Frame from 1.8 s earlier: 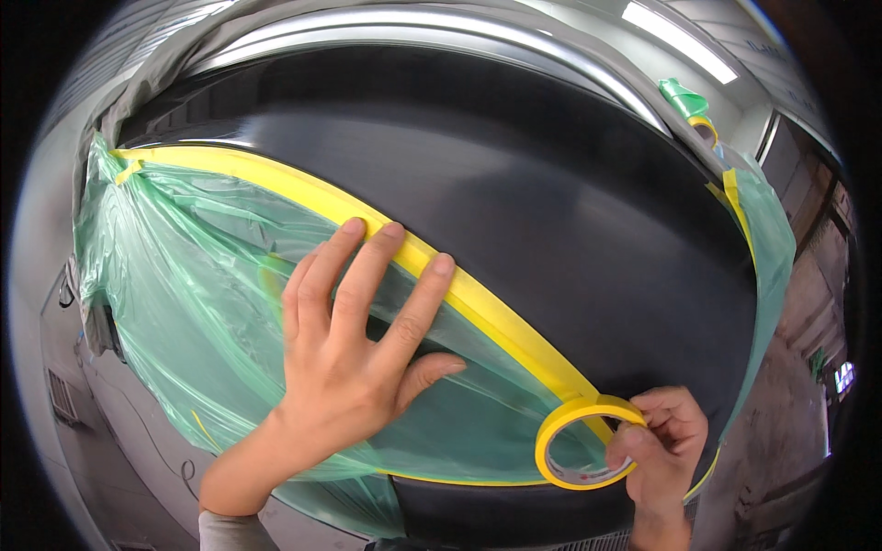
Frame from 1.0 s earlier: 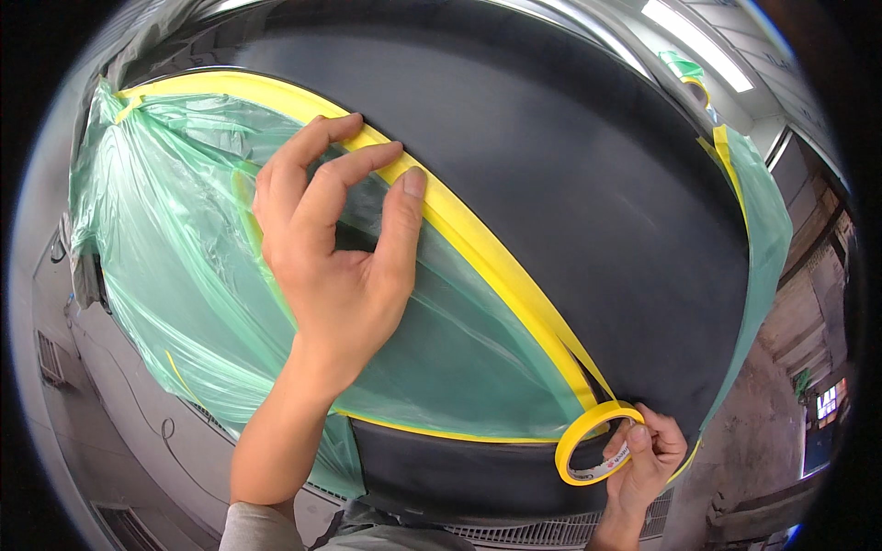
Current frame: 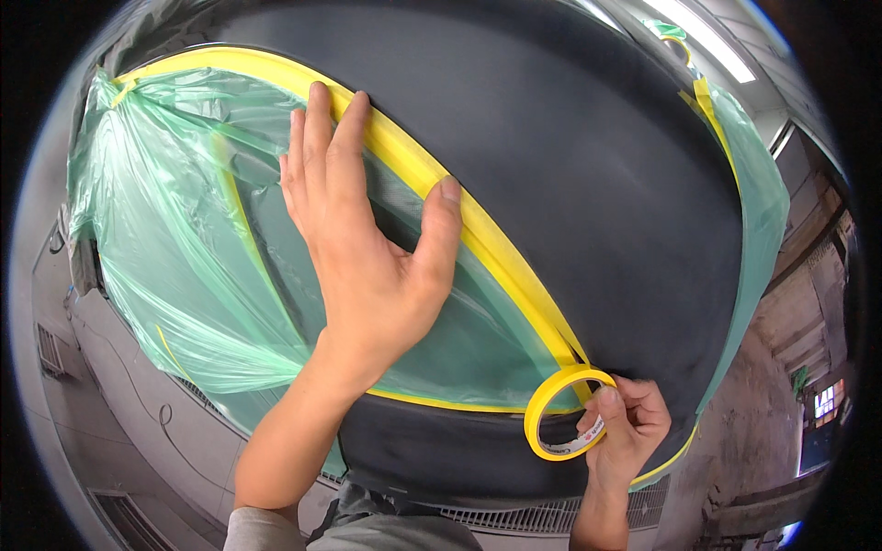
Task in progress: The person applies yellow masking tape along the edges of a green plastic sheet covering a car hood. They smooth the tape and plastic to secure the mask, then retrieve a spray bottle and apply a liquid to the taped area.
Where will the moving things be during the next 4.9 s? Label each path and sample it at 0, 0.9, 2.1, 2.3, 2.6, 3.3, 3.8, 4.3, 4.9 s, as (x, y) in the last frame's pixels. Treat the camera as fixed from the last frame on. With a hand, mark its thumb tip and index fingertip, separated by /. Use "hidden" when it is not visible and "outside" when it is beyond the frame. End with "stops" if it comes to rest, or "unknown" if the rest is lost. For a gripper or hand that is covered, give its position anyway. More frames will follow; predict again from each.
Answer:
yellow masking tape roll: (569, 412) (561, 417) (594, 438) (589, 457) (580, 461) (581, 453) (578, 452) stops
left hand: (437, 181)/(373, 97) (462, 205)/(401, 111) (536, 295)/(486, 202) (537, 295)/(490, 202) (531, 294)/(490, 204) (542, 309)/(511, 227) (561, 340)/(536, 266) (563, 357)/(541, 285) (569, 377)/(570, 300)
right hand: (606, 393)/(611, 383) (594, 397)/(602, 394) (642, 435)/(634, 411) (622, 443)/(622, 426) (610, 438)/(610, 425) (614, 429)/(611, 420) (609, 428)/(608, 419) (606, 425)/(604, 418) (602, 423)/(600, 418)

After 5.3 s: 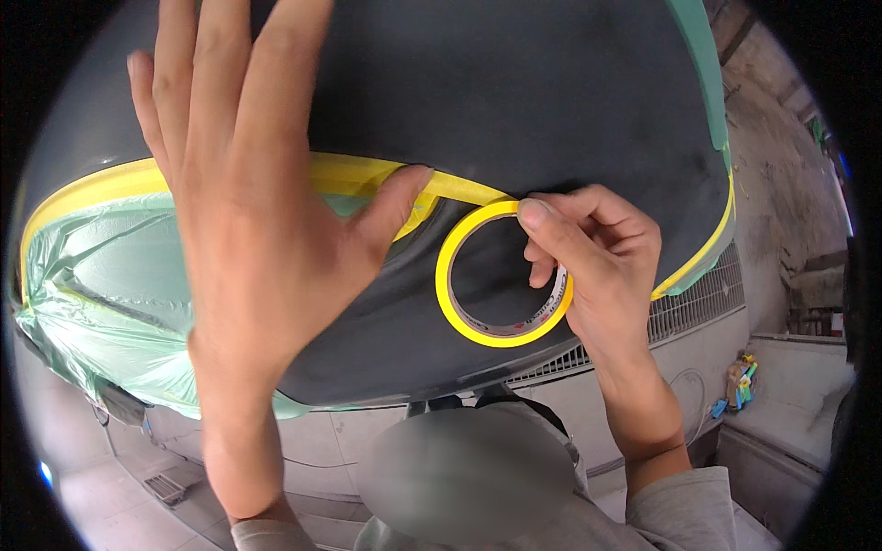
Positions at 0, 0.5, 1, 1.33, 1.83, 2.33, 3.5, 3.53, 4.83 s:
yellow masking tape roll: (504, 273) (504, 262) (581, 345) (651, 319) (648, 153) (663, 160) (378, 402) (389, 393) (511, 188)
left hand: (389, 165)/outside (377, 161)/(428, 15) (393, 131)/outside (321, 140)/outside unknown
right hand: (528, 216)/(528, 212) (531, 234)/(531, 201) (508, 451)/(581, 367) (497, 339)/(513, 298) (444, 164)/(491, 153) (488, 149)/(532, 143) (416, 437)/(359, 405) (427, 434)/(372, 407) (553, 247)/(465, 201)

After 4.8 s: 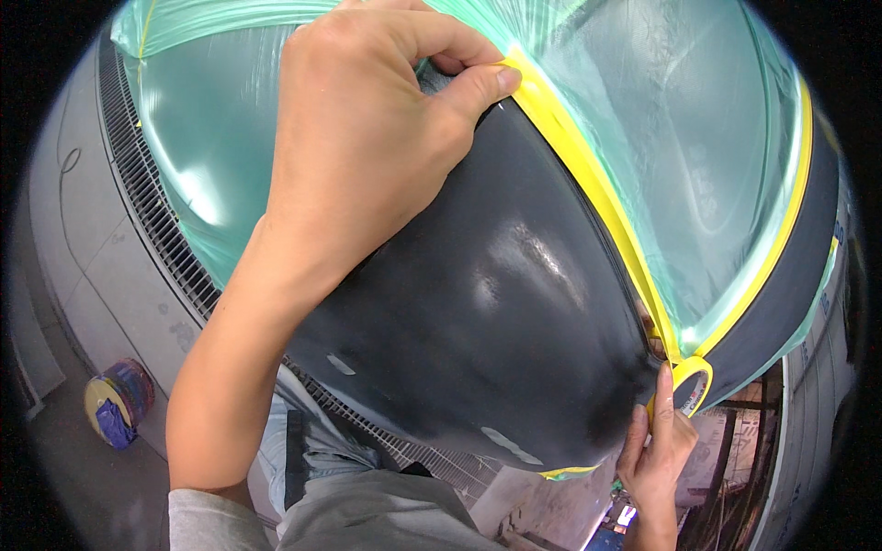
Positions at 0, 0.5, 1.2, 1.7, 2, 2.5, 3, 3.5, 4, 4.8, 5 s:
yellow masking tape roll: (685, 387) (683, 387) (679, 387) (680, 385) (677, 384) (676, 382) (675, 380) (673, 381) (664, 375) (652, 366) (652, 367)
left hand: (512, 80)/(495, 71) (512, 77)/(486, 75) (479, 154)/(510, 97) (487, 167)/(525, 107) (495, 185)/(536, 109) (489, 210)/(520, 120) (566, 351)/(593, 248) (542, 260)/(573, 177) (450, 70)/outside (567, 236)/(512, 99) (577, 252)/(520, 116)
right hand: (638, 412)/(665, 364) (636, 412)/(660, 360) (632, 411)/(662, 354) (635, 406)/(663, 347) (630, 407)/(654, 343) (630, 405)/(651, 338) (631, 405)/(647, 335) (625, 401)/(642, 334) (615, 396)/(635, 332) (603, 396)/(629, 323) (605, 395)/(630, 323)

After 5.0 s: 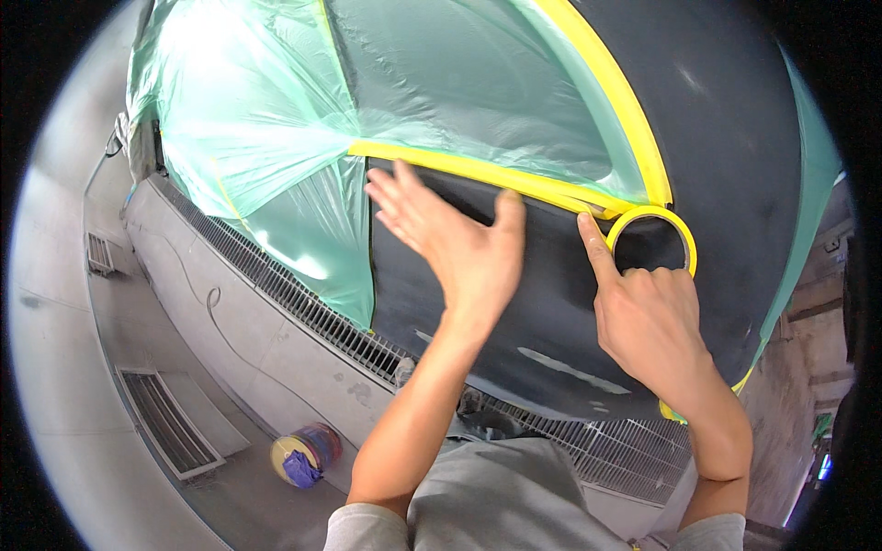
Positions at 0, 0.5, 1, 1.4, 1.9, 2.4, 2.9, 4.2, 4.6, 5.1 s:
yellow masking tape roll: (652, 248) (655, 257) (650, 275) (685, 290) (740, 390) (686, 285) (686, 285) (700, 280) (700, 267) (699, 251)
left hand: (502, 197)/(388, 166) (365, 152)/(288, 145) (568, 208)/(607, 119) (571, 200)/(631, 123) (568, 197)/(625, 120) (565, 195)/(621, 111) (581, 199)/(655, 141) (603, 209)/(677, 189) (604, 209)/(672, 191) (610, 218)/(671, 195)
right hand: (618, 296)/(590, 219) (615, 306)/(591, 223) (603, 318)/(590, 230) (625, 313)/(641, 245) (731, 327)/(769, 320) (602, 232)/(638, 234) (625, 250)/(638, 253) (638, 245)/(655, 256) (648, 253)/(658, 252) (641, 249)/(653, 240)

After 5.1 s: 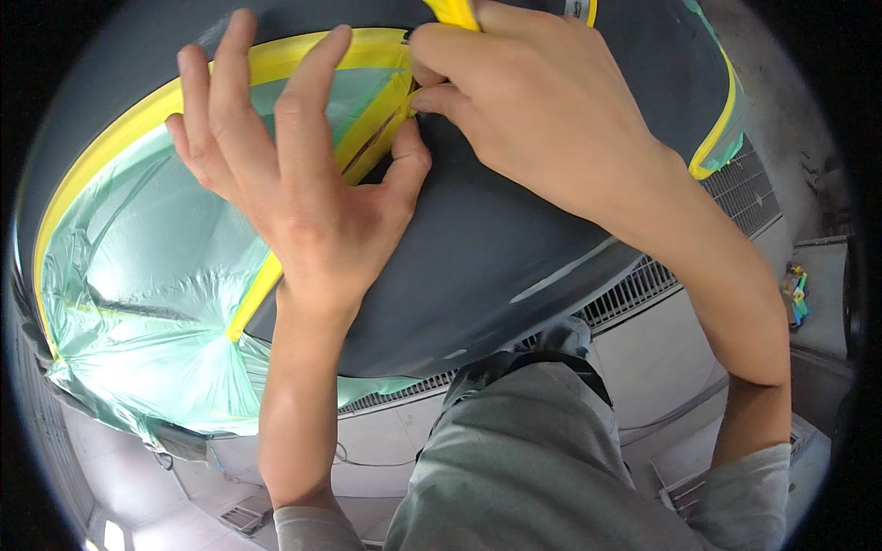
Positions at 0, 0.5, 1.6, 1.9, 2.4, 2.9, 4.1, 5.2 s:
yellow masking tape roll: (513, 11) outside outside outside outside outside hidden hidden
left hand: (399, 120)/(366, 31) (407, 127)/(358, 43) (357, 141)/(328, 91) (404, 134)/(333, 89) (343, 152)/(287, 142) (342, 163)/(284, 151) (524, 130)/(455, 80) (540, 119)/(467, 62)
right hand: (465, 96)/(460, 71) (461, 77)/(474, 63) (458, 67)/(485, 49) (461, 64)/(481, 44) (445, 72)/(452, 61) (433, 69)/(434, 57) outside outside

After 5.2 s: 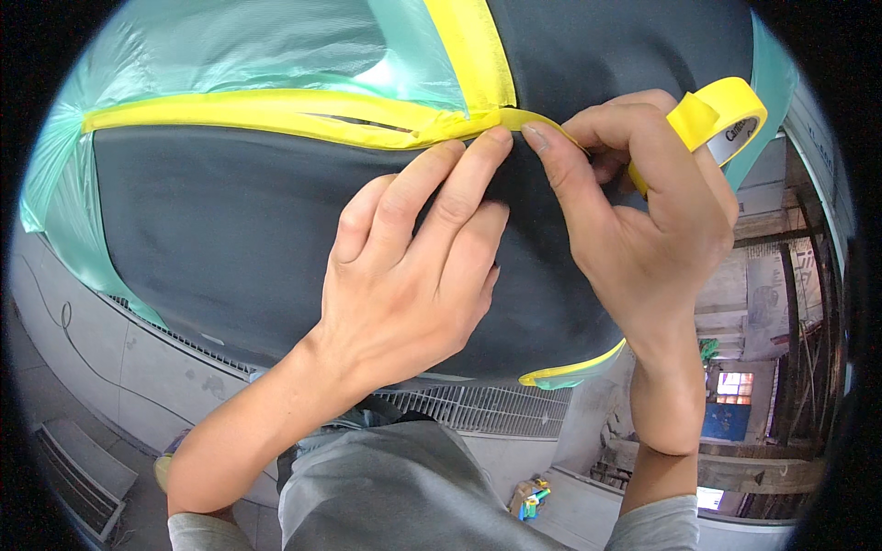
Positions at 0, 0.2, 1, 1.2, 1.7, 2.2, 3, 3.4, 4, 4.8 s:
yellow masking tape roll: (706, 131) (698, 131) (691, 139) (689, 136) (695, 127) (704, 115) (709, 121) (597, 281) (511, 274) (491, 285)
left hand: (471, 267)/(492, 201) (467, 261)/(484, 208) (458, 270)/(471, 217) (467, 271)/(477, 231) (474, 265)/(480, 234) (481, 268)/(486, 231) (489, 265)/(492, 241) (431, 117)/(432, 87) (472, 116)/(457, 100) (458, 118)/(448, 101)
right hand: (544, 138)/(570, 141) (533, 134)/(566, 135) (526, 140)/(562, 158) (529, 139)/(564, 155) (516, 135)/(551, 146) (527, 133)/(541, 130) (537, 136)/(548, 94) (469, 253)/(486, 186) (375, 258)/(467, 165) (351, 225)/(486, 159)

